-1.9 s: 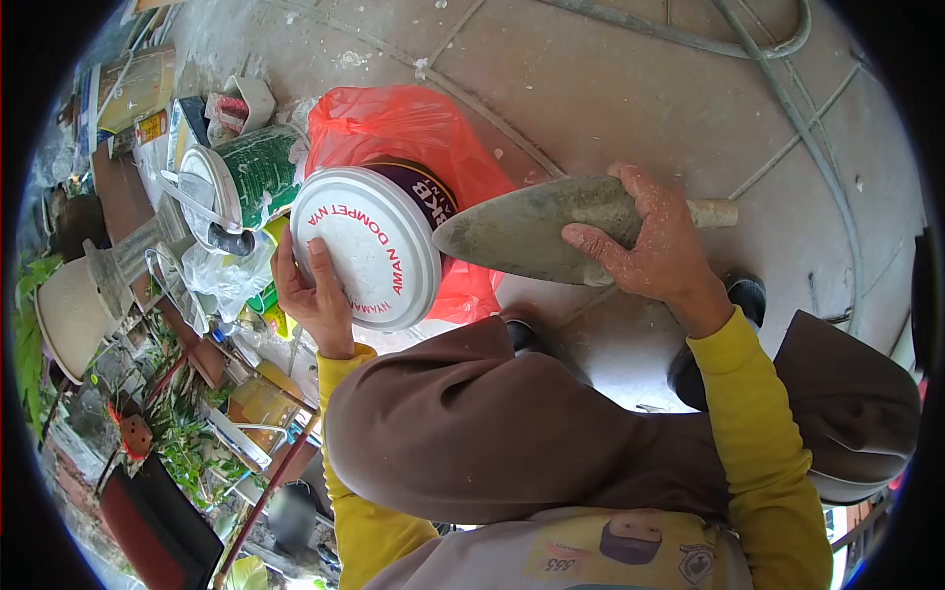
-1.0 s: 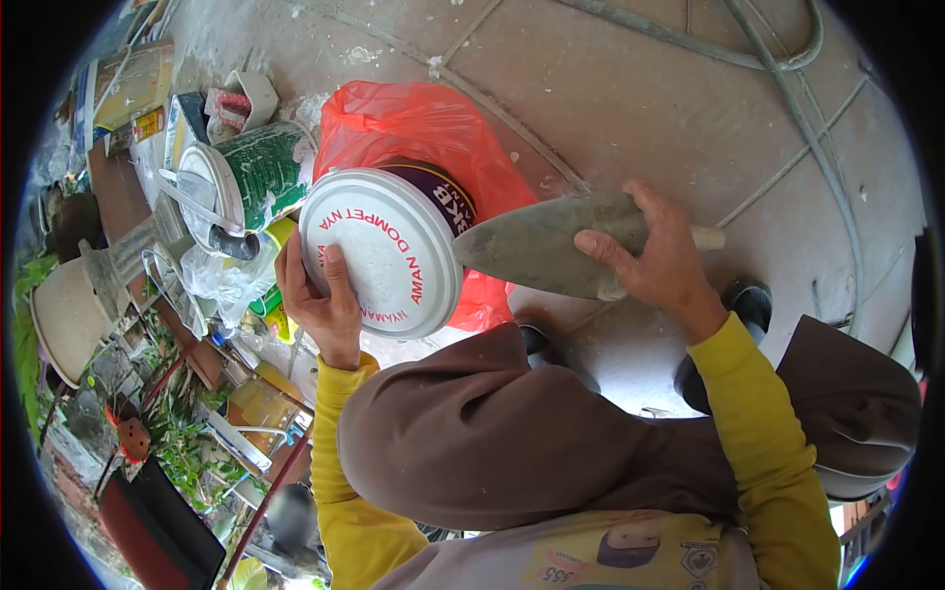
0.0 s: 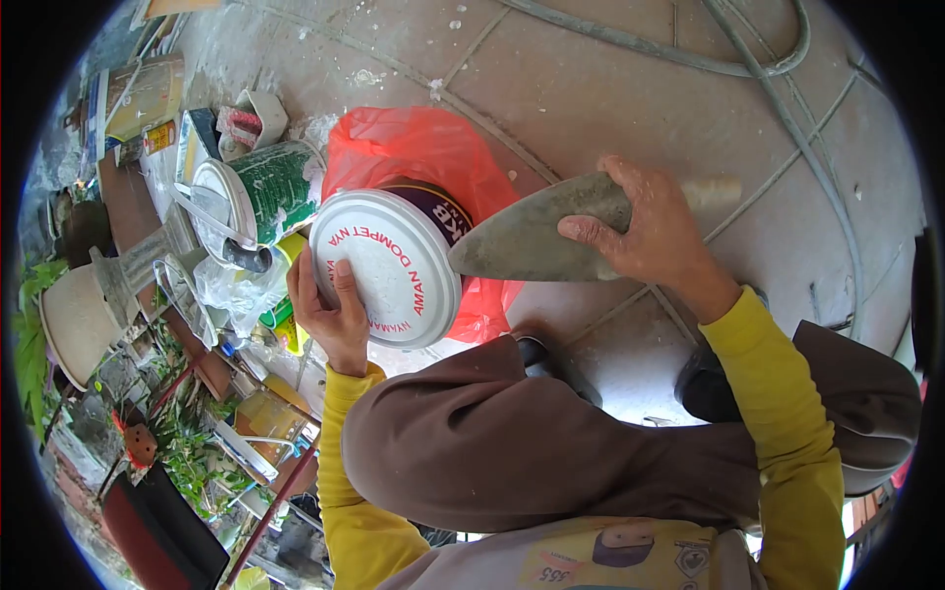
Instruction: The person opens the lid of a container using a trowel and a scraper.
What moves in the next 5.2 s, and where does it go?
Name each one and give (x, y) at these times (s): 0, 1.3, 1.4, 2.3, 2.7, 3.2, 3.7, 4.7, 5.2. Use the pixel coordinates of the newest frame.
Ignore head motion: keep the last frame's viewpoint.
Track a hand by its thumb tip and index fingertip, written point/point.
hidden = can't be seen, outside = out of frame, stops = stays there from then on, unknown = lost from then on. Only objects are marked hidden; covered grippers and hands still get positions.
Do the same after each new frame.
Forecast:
pointed metal trowel with wooden handle: (564, 232) (547, 242) (545, 241) (555, 240) (543, 213) (535, 240) (489, 137) (556, 195) (542, 204)
left hand: (341, 260)/(310, 243) (335, 256)/(310, 235) (333, 255)/(309, 233) (312, 255)/(307, 227) (316, 255)/(308, 231) (306, 263)/(306, 239) (308, 267)/(307, 244) (315, 297)/(309, 270) (305, 258)/(311, 234)
right hand: (564, 228)/(601, 180) (561, 266)/(587, 213) (557, 273)/(585, 223) (570, 261)/(587, 206) (569, 241)/(583, 192) (548, 259)/(582, 205) (524, 172)/(536, 33) (576, 206)/(592, 151) (568, 214)/(580, 172)

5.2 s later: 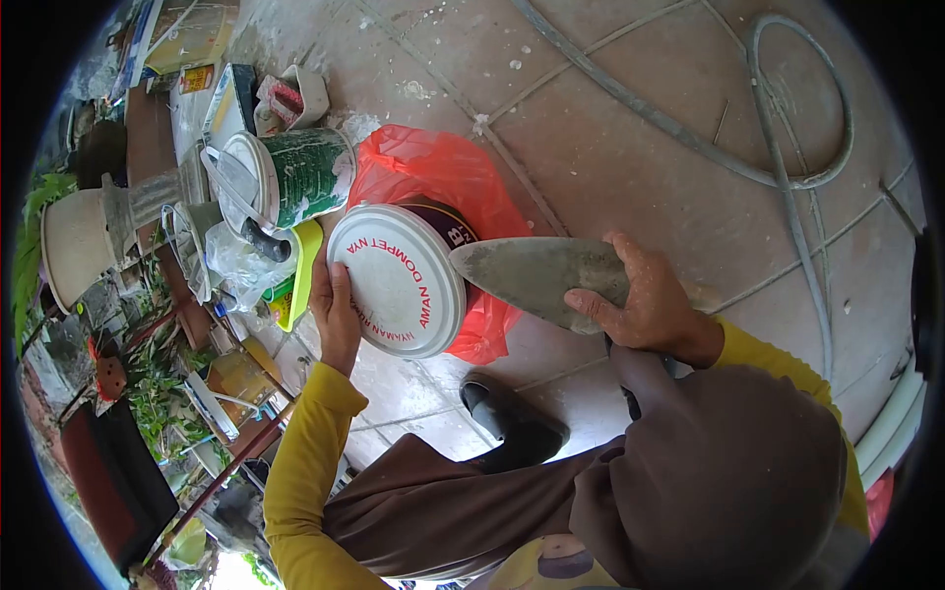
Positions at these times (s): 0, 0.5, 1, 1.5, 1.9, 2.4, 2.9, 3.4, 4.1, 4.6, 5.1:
pointed metal trowel with wooden handle: (552, 279) (546, 248) (549, 238) (558, 256) (534, 230) (531, 222) (526, 198) (528, 221) (523, 196) (535, 227) (515, 235)
left hand: (326, 262)/(333, 238) (341, 258)/(333, 238) stops
right hand: (572, 295)/(592, 258) (564, 245)/(582, 200) (567, 254)/(585, 206) (574, 277)/(600, 231) (547, 244)/(574, 192) (550, 226)/(568, 177) (549, 200)/(539, 137) (547, 242)/(563, 185) (546, 210)/(544, 157) (552, 245)/(566, 198) (525, 257)/(559, 213)

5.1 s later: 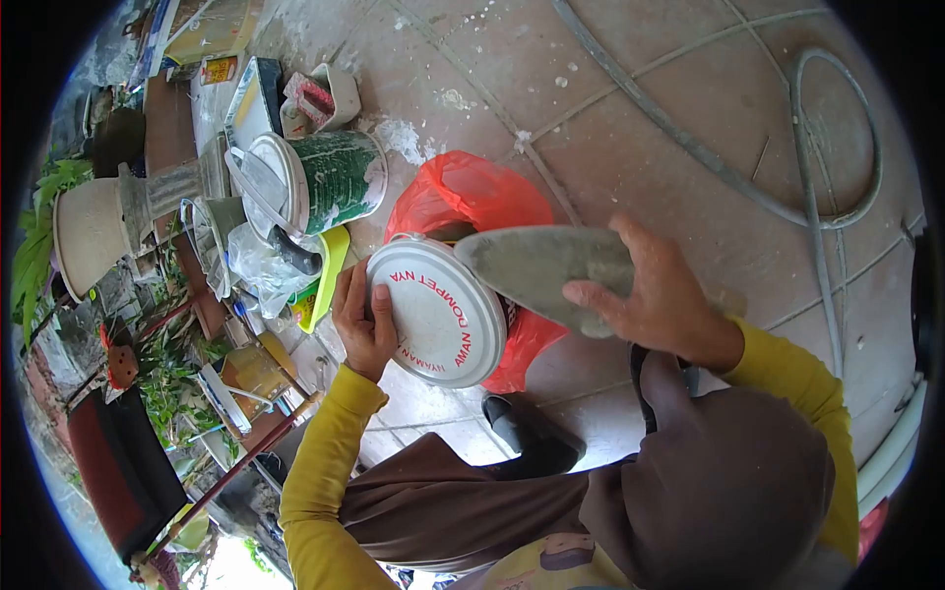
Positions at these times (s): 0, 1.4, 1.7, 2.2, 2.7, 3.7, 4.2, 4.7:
pointed metal trowel with wooden handle: (564, 274) (609, 310) (623, 301) (620, 323) (622, 349) (623, 357) (617, 351) (614, 334)
purple paint bucket with white red-lettered lid: (440, 308) (459, 314) (461, 314) (460, 316) (463, 326) (469, 330) (457, 302) (452, 285)
left hand: (382, 283)/(372, 258) (388, 270)/(386, 259) (408, 307)/(379, 268) (410, 311)/(377, 268) (519, 394)/(433, 312) (509, 378)/(456, 311) (403, 282)/(395, 248) (382, 274)/(387, 247)
right hand: (574, 298)/(608, 254) (622, 334)/(645, 296) (640, 320)/(661, 268) (632, 345)/(657, 301) (629, 370)/(655, 314) (630, 378)/(655, 330) (625, 366)/(652, 326) (624, 346)/(629, 320)

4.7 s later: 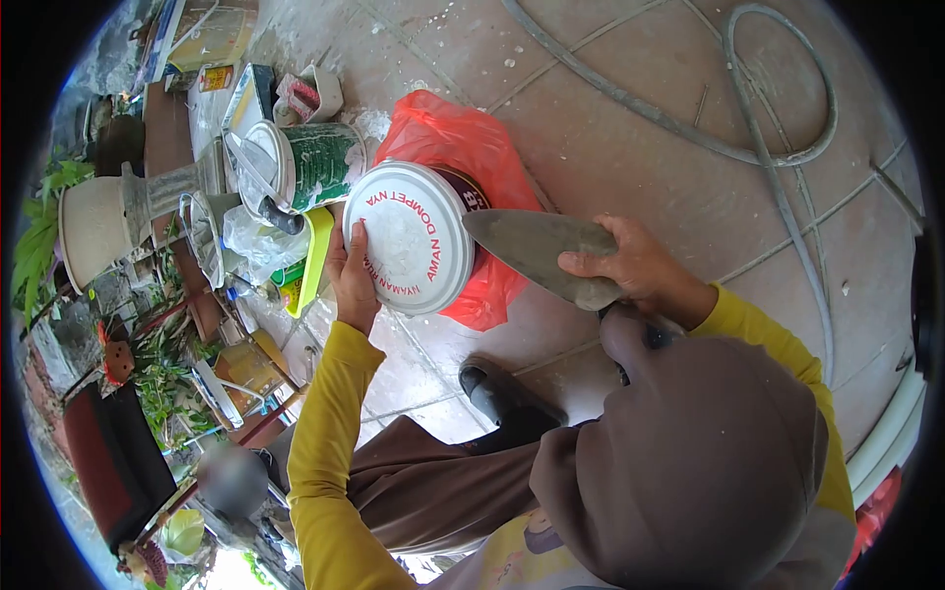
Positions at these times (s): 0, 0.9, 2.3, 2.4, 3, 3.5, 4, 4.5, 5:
pointed metal trowel with wooden handle: (557, 254) (584, 259) (561, 191) (562, 191) (562, 227) (554, 242) (601, 226) (591, 243) (601, 233)
purple paint bucket with white red-lettered lid: (415, 236) (424, 240) (420, 220) (419, 221) (413, 210) (415, 208) (433, 209) stops
left hand: (352, 224)/(359, 205) (354, 223)/(349, 199) (342, 219)/(358, 208) (342, 218)/(356, 208) (340, 218)/(352, 202) (342, 198)/(353, 188) (341, 195)/(356, 182) (350, 198)/(375, 197) (353, 198)/(376, 198)
right hand: (563, 256)/(574, 246) (593, 274)/(618, 241) (575, 215)/(589, 164) (575, 209)/(590, 161) (568, 245)/(598, 212) (554, 267)/(576, 225) (605, 243)/(642, 207) (597, 260)/(632, 229) (604, 258)/(646, 213)

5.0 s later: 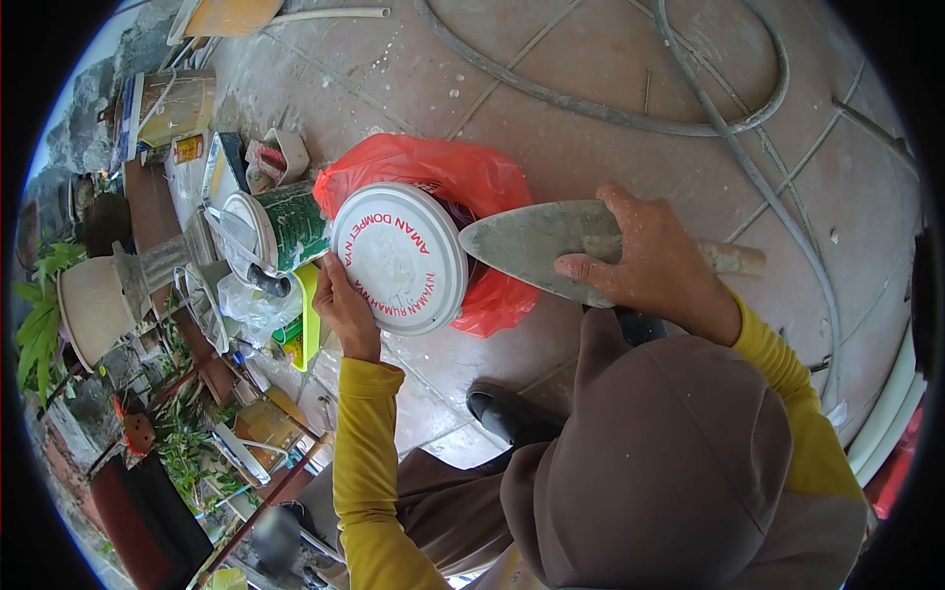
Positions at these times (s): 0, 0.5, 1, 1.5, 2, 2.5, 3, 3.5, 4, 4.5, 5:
pointed metal trowel with wooden handle: (558, 249) (553, 220) (550, 237) (546, 225) (545, 230) (551, 214) (555, 250) (551, 227) (543, 233) (549, 242) (550, 218)
purple paint bucket with white red-lettered lid: (405, 257) (406, 258) (405, 256) (403, 248) (404, 248) (402, 249) (406, 249) (403, 250) (400, 245) (398, 238) (398, 237)
left hand: (328, 256)/(351, 251) (328, 255)/(348, 257) (329, 254)/(347, 257) (468, 265)/(396, 222) (463, 260)/(404, 221) (380, 255)/(332, 222) (338, 234)/(345, 221) (340, 230)/(334, 219) (338, 230)/(333, 222) (330, 231)/(339, 218) (330, 232)/(339, 219)
right hand: (564, 273)/(600, 218) (559, 242)/(592, 196) (555, 251)/(580, 220) (550, 244)/(581, 206) (549, 251)/(577, 202) (558, 236)/(586, 182) (560, 268)/(598, 226) (556, 247)/(591, 202) (545, 245)/(570, 223) (548, 260)/(584, 218) (554, 238)/(584, 185)

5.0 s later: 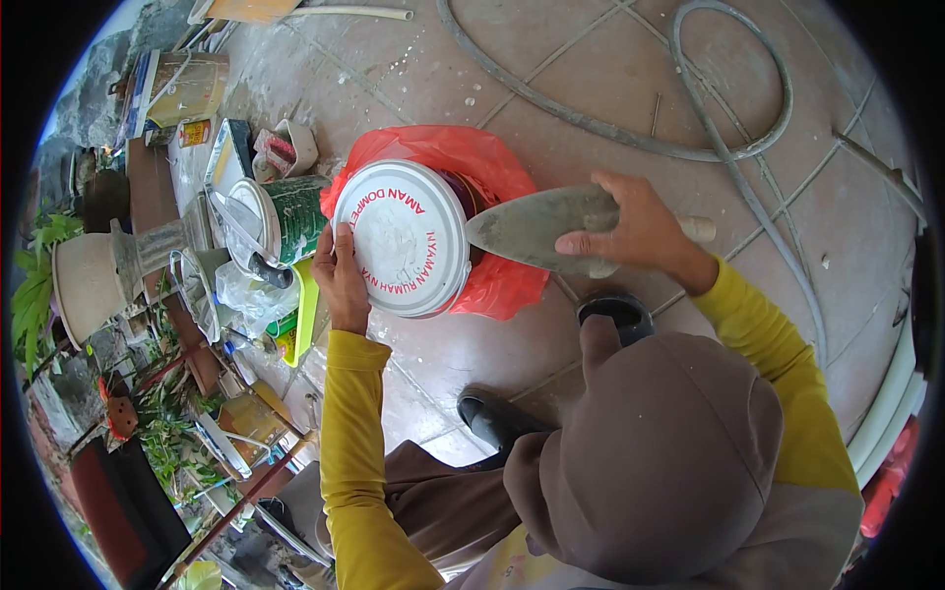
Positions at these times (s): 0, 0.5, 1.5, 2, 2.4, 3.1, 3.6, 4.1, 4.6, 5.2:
pointed metal trowel with wooden handle: (560, 229) (560, 232) (556, 225) (553, 235) (555, 238) (557, 243) (550, 268) (615, 222) (582, 251) (568, 245)
right hand: (562, 248)/(593, 200) (565, 250)/(592, 212) (560, 236)/(586, 204) (552, 242)/(577, 215) (555, 242)/(580, 221) (610, 267)/(578, 251) (583, 260)/(576, 272) (673, 339)/(662, 303) (665, 307)/(688, 317) (652, 284)/(686, 291)

